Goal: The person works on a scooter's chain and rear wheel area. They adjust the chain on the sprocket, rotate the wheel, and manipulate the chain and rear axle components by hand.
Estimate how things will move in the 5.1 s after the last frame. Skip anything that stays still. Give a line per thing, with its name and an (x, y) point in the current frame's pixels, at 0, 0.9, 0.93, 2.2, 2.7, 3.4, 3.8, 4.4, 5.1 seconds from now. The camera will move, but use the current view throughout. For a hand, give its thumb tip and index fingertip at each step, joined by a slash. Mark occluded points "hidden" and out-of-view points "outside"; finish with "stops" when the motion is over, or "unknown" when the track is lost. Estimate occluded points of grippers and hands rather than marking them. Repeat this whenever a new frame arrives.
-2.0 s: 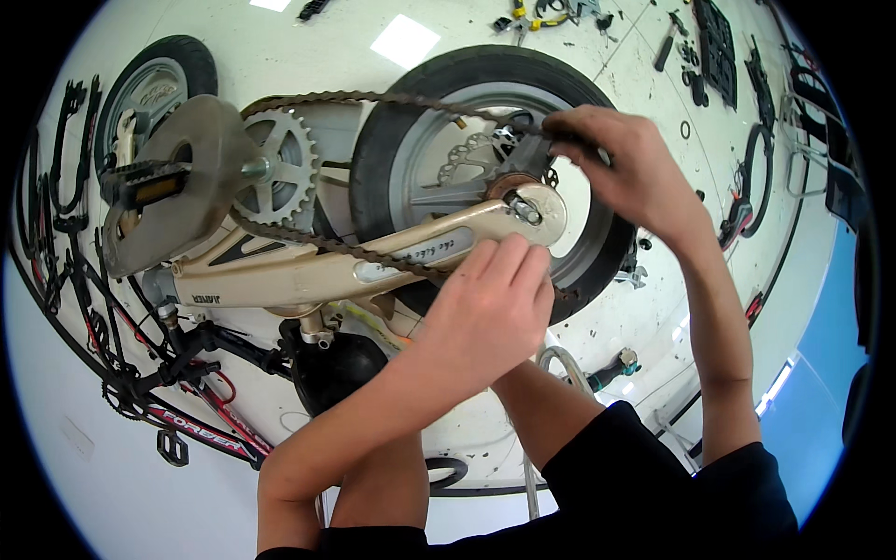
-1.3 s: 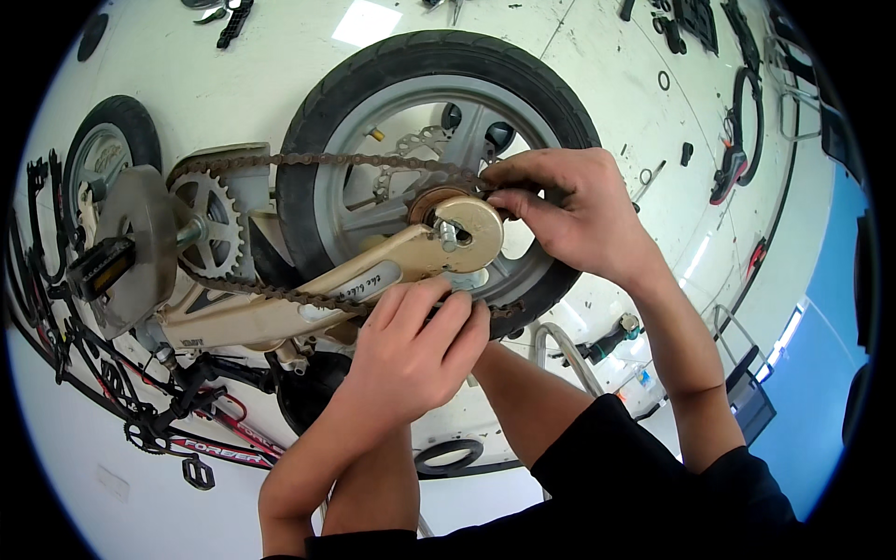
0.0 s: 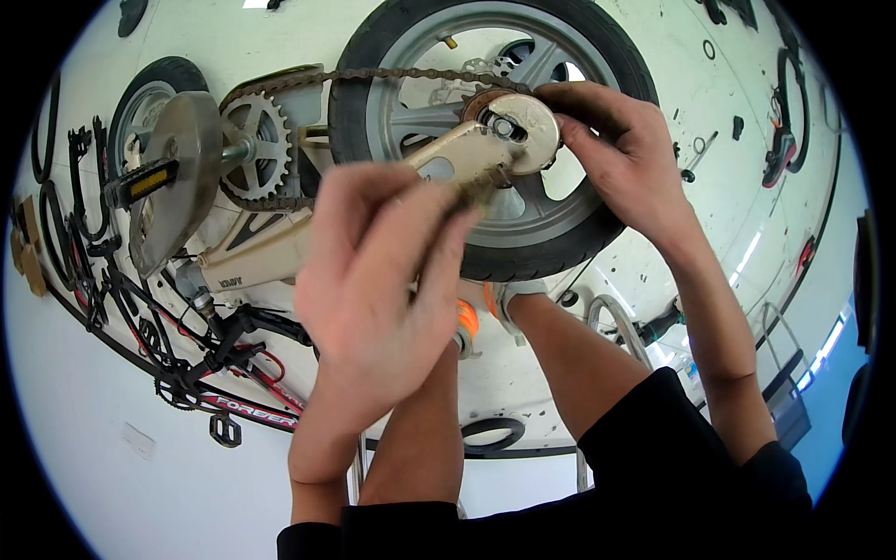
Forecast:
rusty bicycle chain: (385, 73) (393, 76) (393, 75) (411, 79) (388, 74) (377, 78) (376, 91) (362, 107) (377, 110)
left hand: (453, 218)/(438, 191) (399, 146)/(415, 129) (397, 145)/(414, 127) (400, 165)/(440, 156) (416, 148)/(433, 142) (338, 243)/(331, 212) (341, 163)/(341, 146) (291, 235)/(299, 201) (236, 234)/(239, 201)
right hand: (564, 122)/(541, 96) (563, 122)/(539, 96) (563, 124)/(539, 96) (479, 173)/(464, 159) (475, 189)/(448, 173) (496, 203)/(498, 211) (561, 213)/(573, 215) (578, 275)/(569, 257) (569, 274)/(565, 251)

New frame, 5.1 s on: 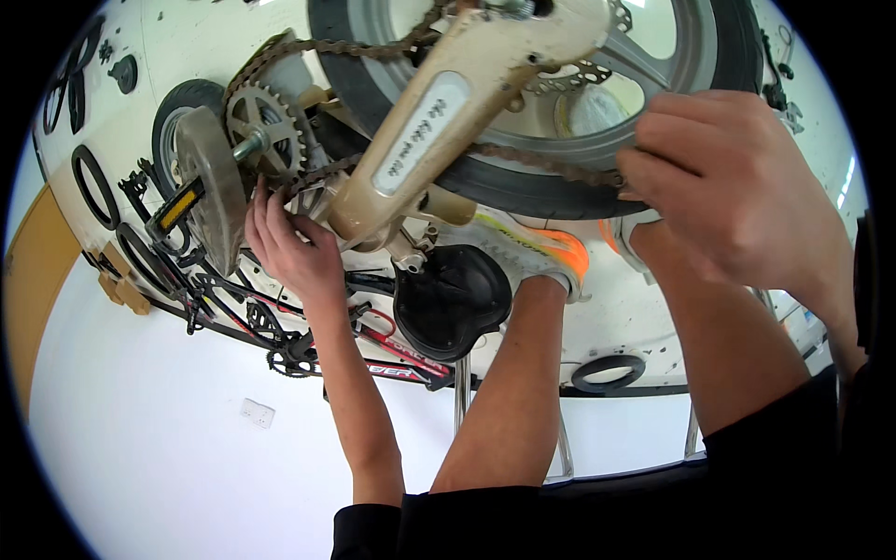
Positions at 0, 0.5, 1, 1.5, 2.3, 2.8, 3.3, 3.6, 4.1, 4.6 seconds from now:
rusty bicycle chain: (364, 50) (336, 51) (347, 51) (348, 49) outside outside outside outside outside outside
left hand: (288, 218)/(278, 189) (292, 224)/(258, 194) (297, 235)/(277, 198) (322, 223)/(289, 187) (400, 32)/outside outside outside outside outside outside
right hand: (671, 204)/(660, 172) (636, 163)/(644, 141) (675, 124)/(661, 90) (693, 93)/(680, 60) (666, 88)/(657, 60) (662, 96)/(653, 69) (618, 22)/(601, 34) (613, 52)/(605, 58) (630, 127)/(633, 120) (618, 90)/(629, 104)

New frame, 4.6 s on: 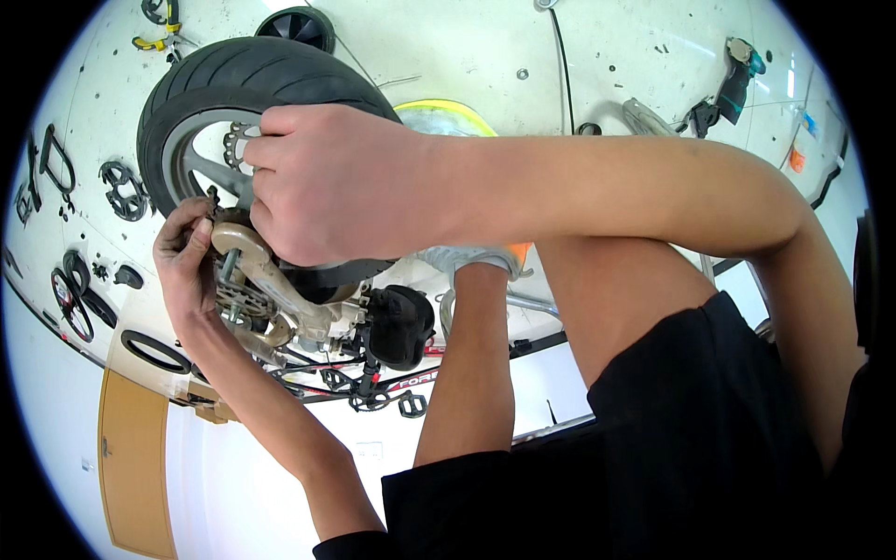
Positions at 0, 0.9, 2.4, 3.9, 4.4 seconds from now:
rusty bicycle chain: (213, 200) (212, 196) (220, 202) (233, 197) (218, 200)
left hand: (202, 220)/(200, 203) (206, 221)/(199, 200) (207, 259)/(202, 209) (204, 237)/(220, 206) (215, 215)/(218, 195)
right hand: (312, 214)/(323, 216) (306, 199)/(309, 195) (241, 181)/(242, 175) (259, 181)/(254, 179) (243, 184)/(247, 179)

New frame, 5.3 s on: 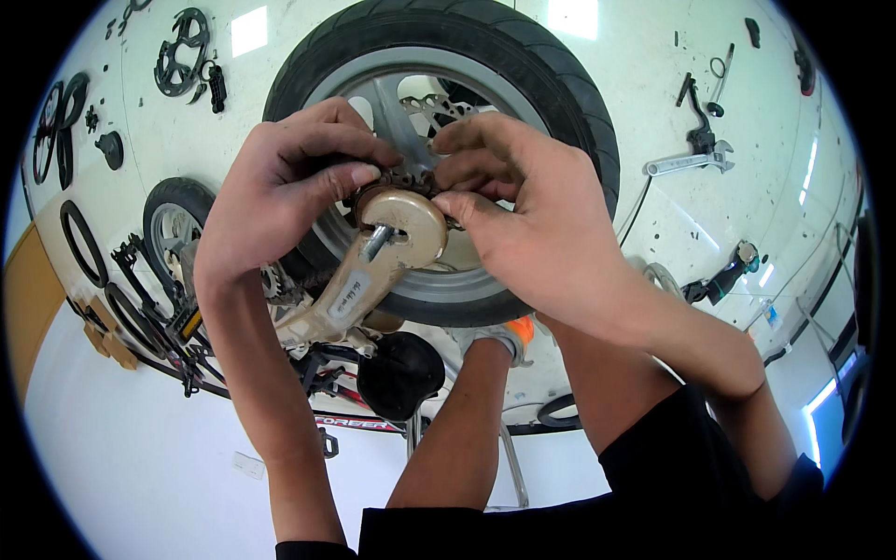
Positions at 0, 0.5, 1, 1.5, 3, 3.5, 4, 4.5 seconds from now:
rusty bicycle chain: (399, 176) (401, 151) (408, 174) (417, 179) (424, 178) (409, 178) (413, 175) (399, 166)
left hand: (369, 177)/(387, 161) (376, 166)/(381, 151) (382, 188)/(386, 171) (391, 185)/(393, 170) (386, 181)/(386, 170) (378, 175)/(393, 164) (384, 173)/(394, 163) (373, 163)/(386, 151)
right hand: (455, 202)/(441, 154) (459, 191)/(446, 158) (452, 201)/(439, 159) (453, 196)/(448, 140) (448, 195)/(454, 162) (434, 191)/(419, 175) (439, 187)/(422, 188) (441, 188)/(418, 194)

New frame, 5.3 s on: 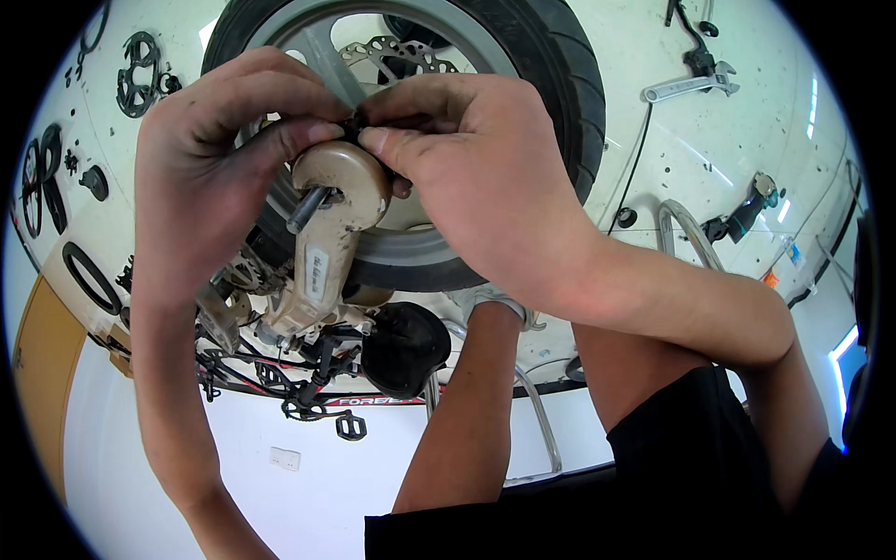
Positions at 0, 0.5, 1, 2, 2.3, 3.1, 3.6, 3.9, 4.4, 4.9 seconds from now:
rusty bicycle chain: (351, 127) (324, 116) (322, 125) (366, 136) (354, 143) (338, 137) (343, 136) (332, 135) (313, 148) (316, 124)
left hand: (317, 133)/(325, 118) (312, 121)/(318, 104) (298, 140)/(307, 125) (326, 143)/(339, 122) (297, 150)/(334, 122) (297, 132)/(324, 110) (307, 132)/(320, 121) (270, 154)/(315, 122) (336, 154)/(294, 152) (326, 149)/(290, 169)
right hand: (382, 136)/(367, 146) (356, 128)/(366, 146) (362, 121)/(356, 118) (395, 159)/(374, 135) (390, 147)/(375, 139) (387, 153)/(360, 129) (383, 161)/(350, 126) (379, 177)/(352, 141) (380, 175)/(363, 116) (366, 187)/(349, 112)

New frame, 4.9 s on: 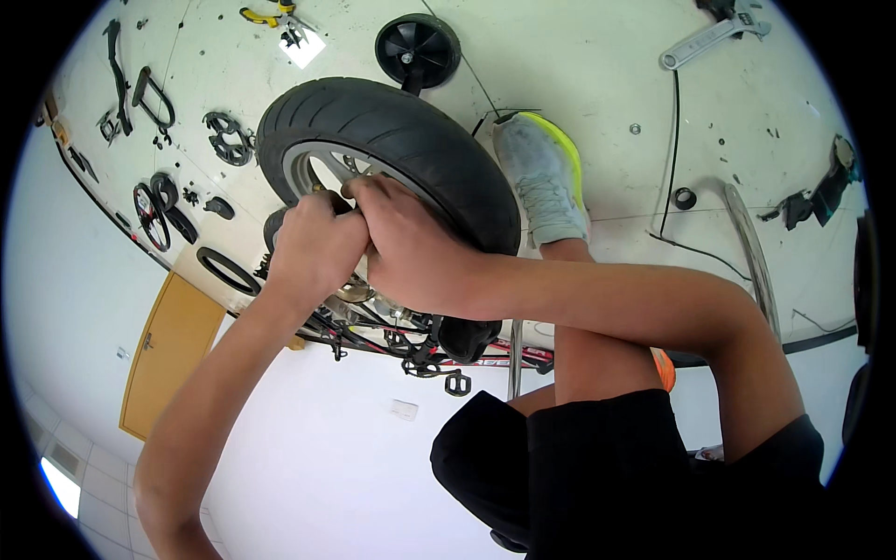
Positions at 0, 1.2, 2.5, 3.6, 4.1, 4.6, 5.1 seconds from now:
rusty bicycle chain: (343, 203) (303, 196) (354, 211) stops
left hand: (354, 216)/(344, 222) (288, 207)/(298, 192) (337, 217)/(348, 198) (338, 220)/(344, 205) (339, 223)/(337, 220) (326, 229)/(336, 206) (326, 233)/(338, 203)
right hand: (378, 239)/(354, 198) (380, 227)/(363, 213) (383, 224)/(371, 212) (376, 218)/(375, 211) stops

